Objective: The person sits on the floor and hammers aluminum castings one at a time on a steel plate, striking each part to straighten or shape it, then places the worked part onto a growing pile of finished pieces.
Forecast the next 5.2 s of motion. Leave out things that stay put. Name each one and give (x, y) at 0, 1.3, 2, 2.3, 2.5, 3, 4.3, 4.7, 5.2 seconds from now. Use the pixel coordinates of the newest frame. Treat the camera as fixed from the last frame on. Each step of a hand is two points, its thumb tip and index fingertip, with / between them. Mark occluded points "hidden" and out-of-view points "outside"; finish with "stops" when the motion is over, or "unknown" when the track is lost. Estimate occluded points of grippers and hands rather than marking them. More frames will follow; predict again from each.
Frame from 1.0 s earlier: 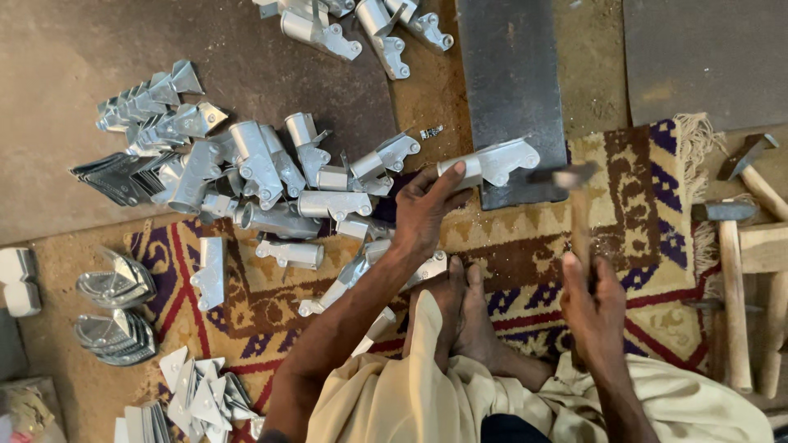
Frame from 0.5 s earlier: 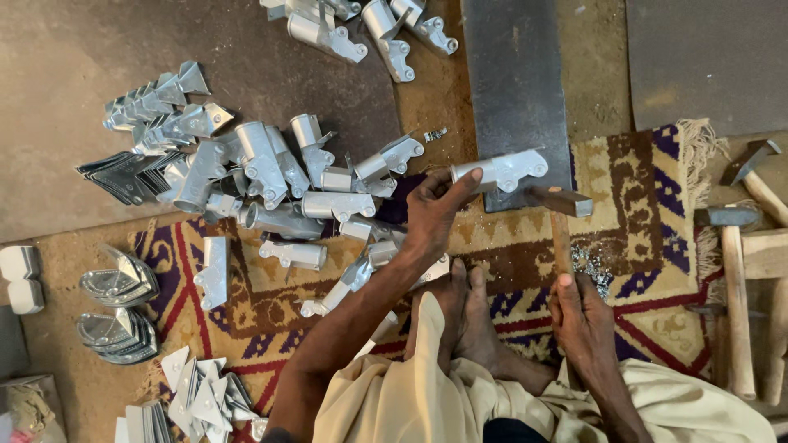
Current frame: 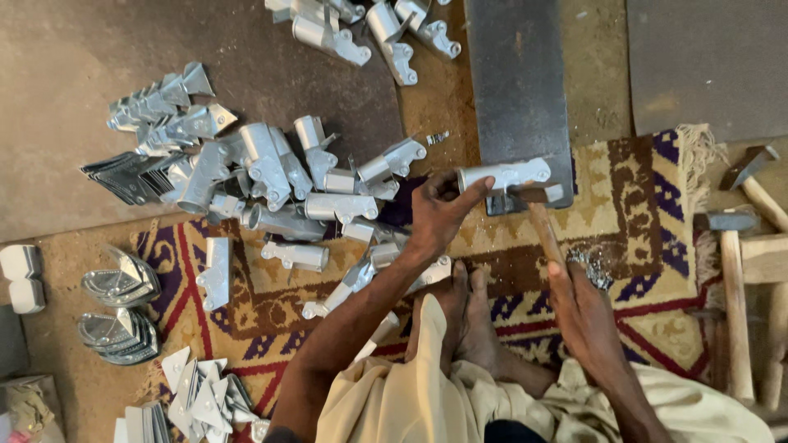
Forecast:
wooden-handled cross-peen hammer: (548, 241) (546, 219) (548, 232) (548, 232) (548, 232) (548, 232) (567, 233) (576, 252) (556, 244)
silver tubular casting with lugs: (505, 176) (419, 124) (335, 22) (349, 37) stops
silver tubular casting with lugs: (392, 162) (392, 162) (392, 162) (392, 162) (402, 165) (411, 169) (471, 191) (484, 189) (487, 190)
left hand: (485, 182)/(473, 180) (377, 125)/(405, 123) (361, 41)/(332, 42) (397, 161)/(374, 124) (403, 197)/(385, 153) (404, 188)/(390, 157) (455, 188)/(457, 190) (471, 183)/(472, 183) (482, 187)/(475, 184)
right hand: (557, 276)/(556, 294) (538, 243)/(531, 266) (572, 276)/(584, 274) (577, 294)/(583, 295) (582, 298)/(585, 297) (604, 310)/(627, 294) (556, 270)/(560, 280) (578, 288)/(565, 310) (566, 287)/(560, 306)

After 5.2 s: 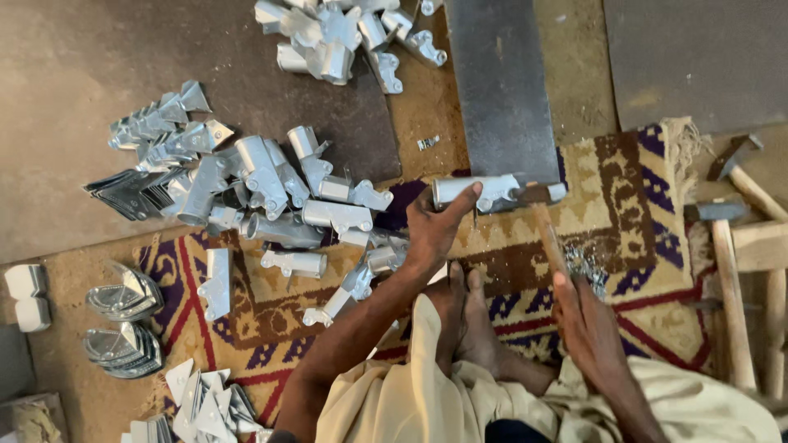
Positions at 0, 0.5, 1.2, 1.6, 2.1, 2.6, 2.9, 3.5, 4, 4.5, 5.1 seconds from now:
wooden-handled cross-peen hammer: (549, 241) (673, 251) (549, 215) (549, 215) (549, 215) (549, 215) (549, 215) (574, 242) (566, 245) (567, 243) (540, 235)
silver tubular casting with lugs: (478, 191) (472, 178) (426, 158) (433, 167) (426, 169) (433, 168) (444, 165) (491, 166) (496, 172) stops
left hand: (473, 188)/(467, 187) (466, 176)/(457, 178) (408, 161)/(421, 163) (417, 166)/(427, 166) (411, 169)/(420, 171) (419, 168)/(419, 166) (412, 168)/(425, 165) (460, 172)/(460, 179) (472, 177)/(462, 181) (476, 174)/(467, 179) (480, 177)/(470, 180)
right hand: (561, 284)/(557, 303) (622, 304)/(606, 303) (578, 250)/(566, 257) (571, 253)/(576, 246) (575, 257)/(585, 247) (556, 217)/(584, 186) (500, 209)/(558, 164) (570, 272)/(564, 292) (572, 283)/(558, 298) (568, 272)/(559, 290) (554, 265)/(554, 276)

